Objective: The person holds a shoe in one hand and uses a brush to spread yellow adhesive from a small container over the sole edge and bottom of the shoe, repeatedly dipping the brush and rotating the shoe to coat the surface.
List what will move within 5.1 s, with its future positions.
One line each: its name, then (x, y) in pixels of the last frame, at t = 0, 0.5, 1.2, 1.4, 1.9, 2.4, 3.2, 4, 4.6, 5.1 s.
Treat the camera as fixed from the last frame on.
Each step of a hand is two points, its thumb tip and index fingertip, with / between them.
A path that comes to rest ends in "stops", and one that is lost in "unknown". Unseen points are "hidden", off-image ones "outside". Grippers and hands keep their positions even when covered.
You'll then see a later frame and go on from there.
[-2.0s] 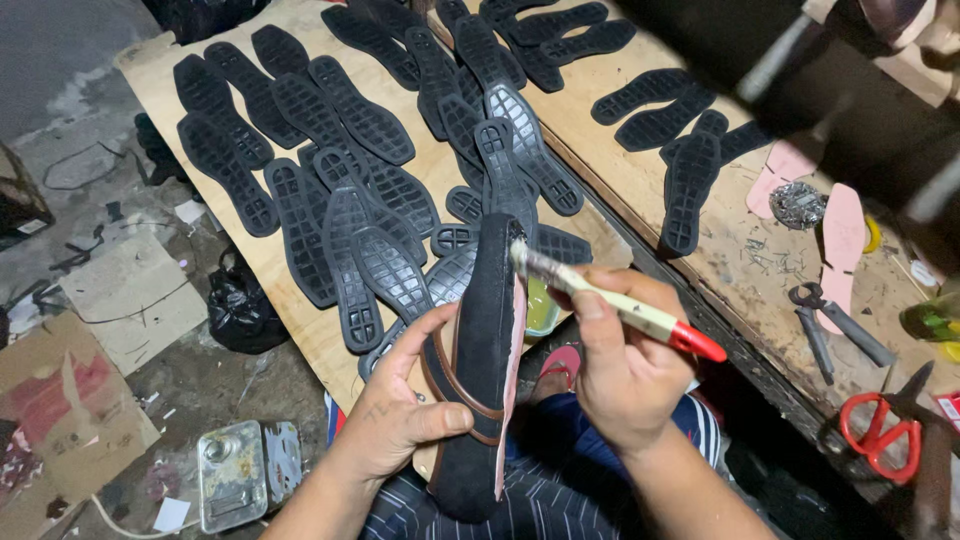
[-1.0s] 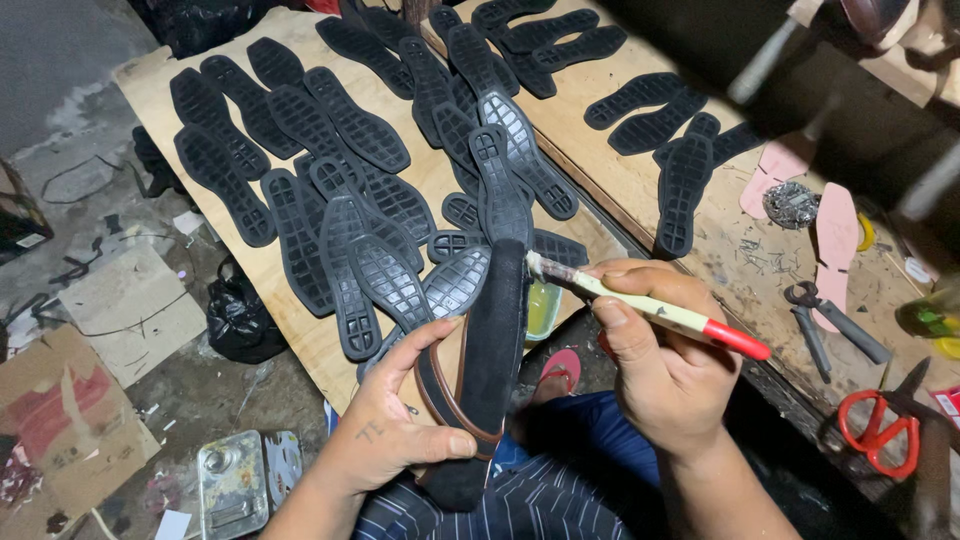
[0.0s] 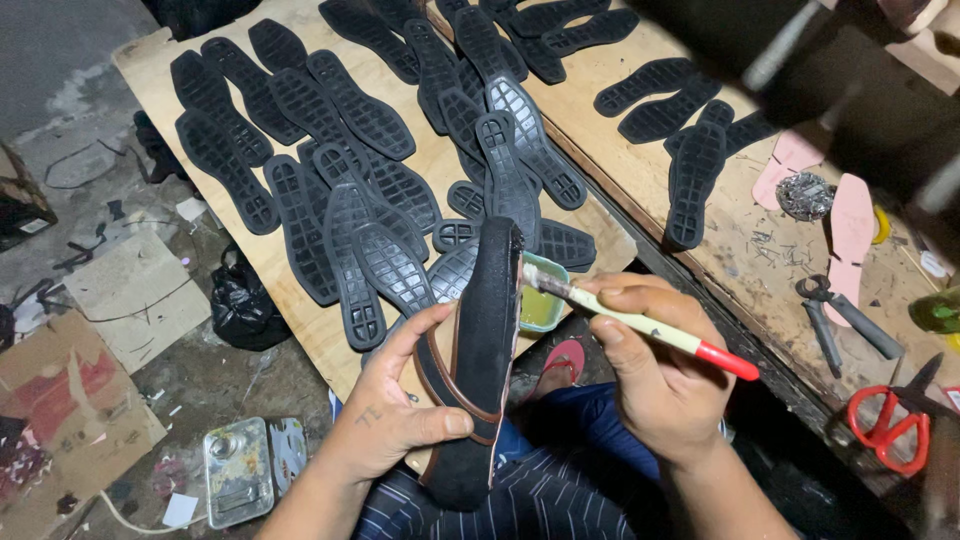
cream brush with red tip: (641, 322) (629, 317) (620, 333) (615, 340) (630, 314) (623, 324) (623, 307) (609, 332) (602, 382) (606, 363)
left hand: (464, 419)/(456, 315) (467, 421)/(458, 313) (469, 411)/(457, 308) (471, 409)/(456, 308) (455, 395)/(457, 313) (472, 403)/(466, 319) (477, 407)/(464, 321) (469, 391)/(459, 320) (455, 378)/(455, 320) (464, 386)/(462, 324)
right hand: (600, 328)/(612, 300) (591, 321)/(600, 294) (584, 339)/(589, 310) (579, 345)/(583, 320) (605, 316)/(607, 295) (589, 329)/(596, 303) (589, 312)/(593, 288) (575, 339)/(579, 314) (567, 391)/(566, 369) (575, 369)/(576, 345)

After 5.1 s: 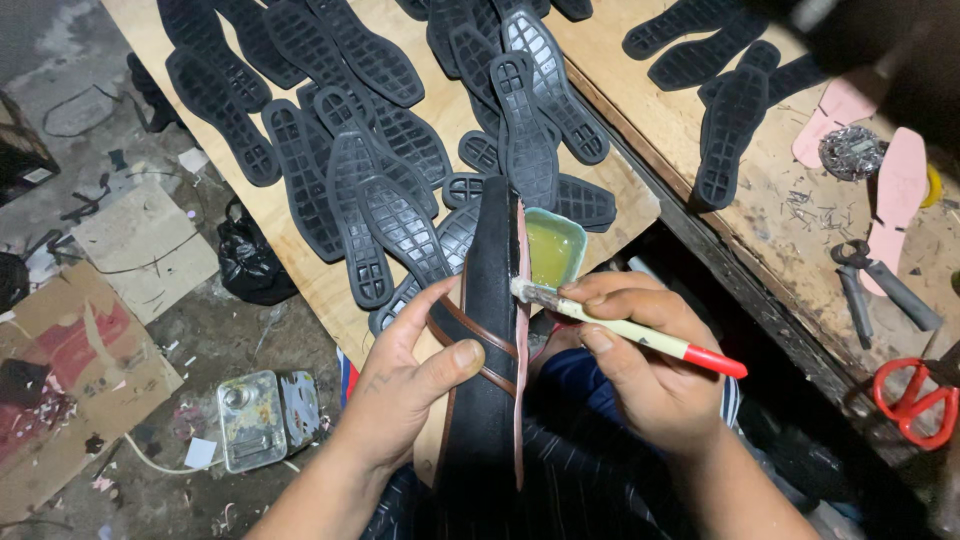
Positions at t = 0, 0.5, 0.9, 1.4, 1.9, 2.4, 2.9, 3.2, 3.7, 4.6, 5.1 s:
cream brush with red tip: (627, 330) (621, 356) (641, 334) (625, 351) (666, 325) (648, 309) (638, 323) (632, 330) (623, 339) (611, 353) (609, 366)
left hand: (474, 349)/(473, 284) (469, 337)/(468, 279) (474, 349)/(474, 280) (470, 342)/(472, 280) (481, 381)/(475, 273) (486, 399)/(475, 290) (489, 392)/(479, 285) (484, 387)/(473, 280) (482, 376)/(471, 278) (473, 351)/(478, 277) (463, 343)/(473, 275)
right hand: (593, 335)/(595, 310) (586, 362)/(588, 339) (603, 341)/(610, 314) (587, 356)/(593, 330) (622, 329)/(631, 304) (606, 306)/(621, 279) (600, 322)/(605, 294) (595, 329)/(600, 303) (586, 336)/(592, 310) (574, 349)/(578, 329) (571, 368)/(573, 349)

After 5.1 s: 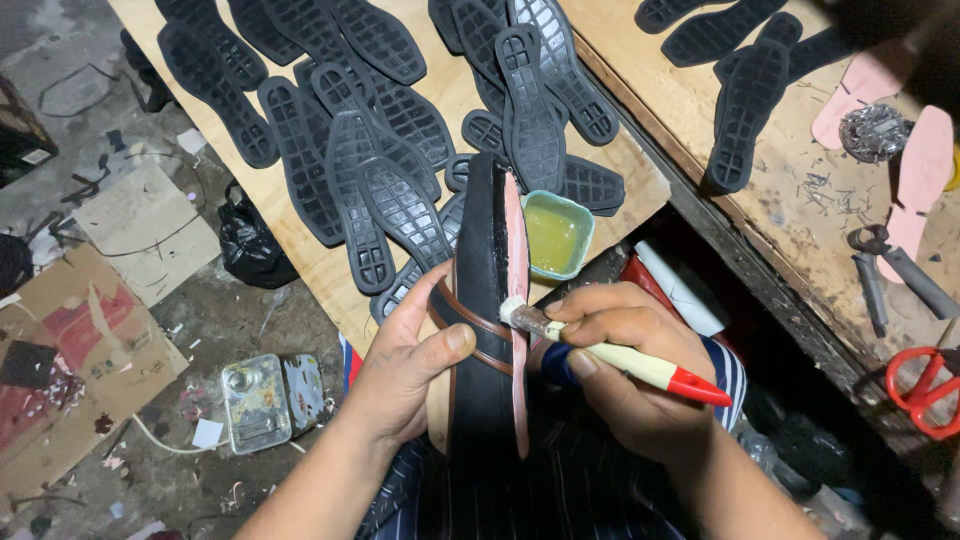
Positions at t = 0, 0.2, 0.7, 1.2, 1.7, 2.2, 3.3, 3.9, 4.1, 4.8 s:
black shoe with brown strap and pink bottom: (485, 312) (485, 313) (485, 314) (480, 321) (459, 319) (432, 320) (482, 309) (477, 310) (484, 318) (479, 321)
cream brush with red tip: (617, 355) (632, 346) (623, 357) (657, 276) (586, 326) (572, 233) (654, 320) (631, 340) (644, 344) (625, 365)
left hand: (466, 331)/(477, 261) (469, 332)/(479, 262) (466, 329)/(479, 263) (441, 338)/(484, 268) (419, 321)/(464, 273) (360, 317)/(442, 300) (444, 329)/(459, 259) (463, 326)/(458, 259) (458, 324)/(465, 266) (457, 309)/(477, 276)
right hand: (577, 356)/(580, 337) (589, 344)/(593, 321) (580, 358)/(583, 339) (628, 279)/(634, 255) (557, 346)/(550, 328) (554, 241)/(564, 227) (615, 324)/(624, 300) (595, 351)/(602, 323) (607, 355)/(617, 329) (586, 374)/(591, 352)

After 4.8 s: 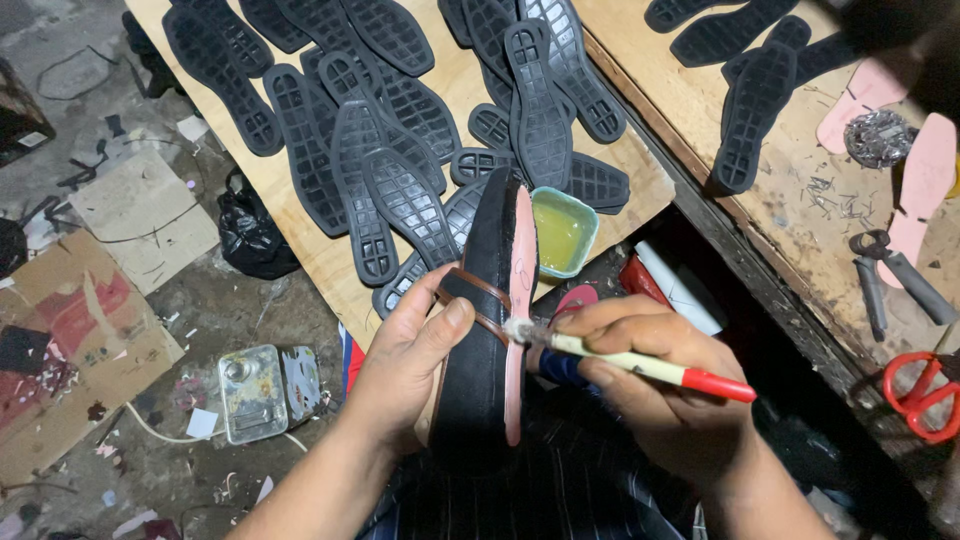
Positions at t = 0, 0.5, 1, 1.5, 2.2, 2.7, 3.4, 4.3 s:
black shoe with brown strap and pink bottom: (483, 315) (488, 317) (485, 308) (485, 300) (488, 300) (492, 310) (492, 280) (490, 257)
cream brush with red tip: (630, 361) (638, 337) (637, 356) (608, 390) (634, 368) (648, 286) (623, 395) (639, 377)
left hand: (463, 302)/(482, 271) (465, 309)/(479, 273) (459, 296)/(471, 264) (456, 288)/(463, 257) (473, 305)/(460, 256) (461, 300)/(483, 259) (468, 276)/(469, 238) (485, 286)/(447, 217)
right hand: (591, 370)/(597, 348) (603, 348)/(613, 323) (595, 361)/(605, 339) (573, 378)/(581, 367) (587, 362)/(604, 344) (622, 296)/(632, 272) (585, 376)/(599, 359) (590, 364)/(610, 344)

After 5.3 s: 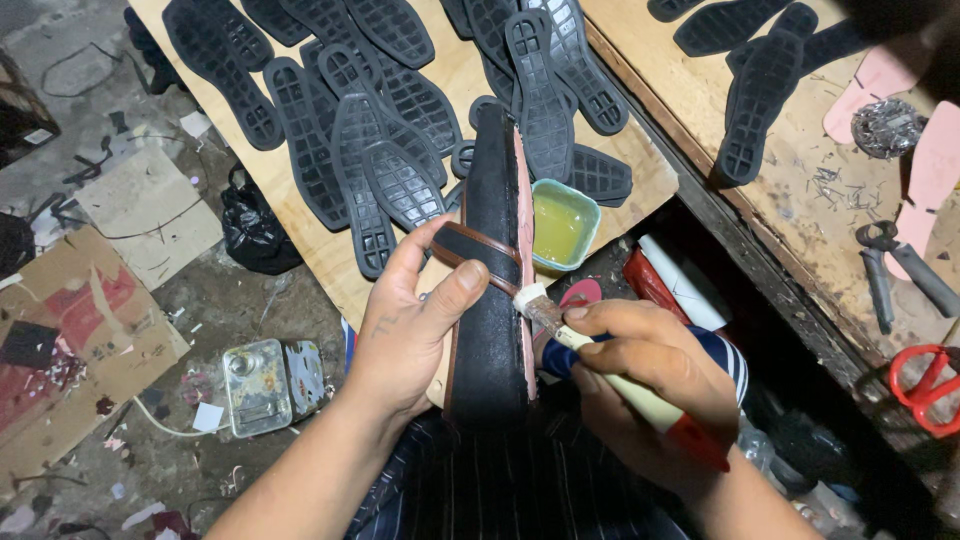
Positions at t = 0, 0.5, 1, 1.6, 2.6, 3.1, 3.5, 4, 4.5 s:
black shoe with brown strap and pink bottom: (489, 266) (485, 247) (493, 246) (484, 237) (487, 246) (484, 248) (487, 254) stops
cream brush with red tip: (622, 381) (639, 420) (634, 365) (630, 381) (626, 375) (625, 387) (630, 367) (623, 370) (627, 378)
left hand: (475, 272)/(466, 219) (467, 254)/(457, 199) (480, 258)/(469, 194) (468, 241)/(457, 189) (463, 230)/(482, 205) (453, 226)/(479, 214) (459, 228)/(484, 220) stops
right hand: (578, 361)/(594, 350) (586, 400)/(598, 387) (588, 359)/(604, 337) (586, 371)/(597, 356) (582, 364)/(593, 349) (581, 367)/(590, 362) (587, 360)/(598, 341) (582, 364)/(593, 345) (584, 371)/(593, 359)

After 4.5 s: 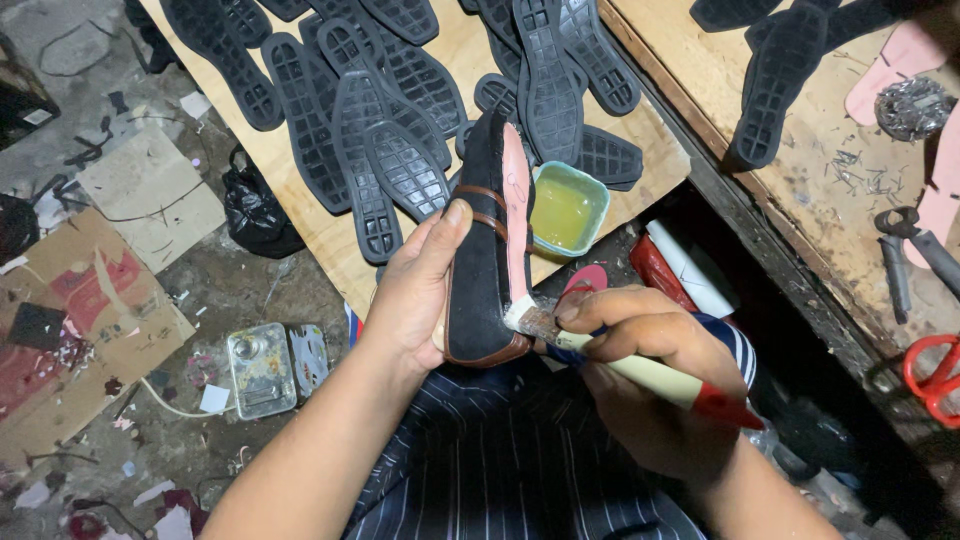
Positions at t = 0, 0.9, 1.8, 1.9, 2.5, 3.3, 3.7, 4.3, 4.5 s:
black shoe with brown strap and pink bottom: (489, 241) (487, 243) (489, 247) (487, 248) (488, 255) (394, 329) (360, 308) (358, 288) (397, 298)
cream brush with red tip: (634, 368) (624, 361) (628, 359) (626, 361) (639, 367) (634, 227) (591, 210) (633, 246) (692, 248)
left hand: (458, 205)/(491, 207) (455, 205)/(487, 208) (455, 209)/(487, 211) (452, 208)/(486, 208) (456, 215)/(504, 207) (348, 319)/(399, 314) (227, 368)/(314, 306) (340, 339)/(298, 262) (368, 356)/(327, 257)
right hand: (590, 359)/(599, 347) (582, 349)/(592, 336) (585, 353)/(596, 340) (584, 353)/(594, 344) (588, 361)/(607, 358) (618, 239)/(626, 222) (578, 219)/(584, 209) (630, 240)/(625, 236) (689, 247)/(676, 240)

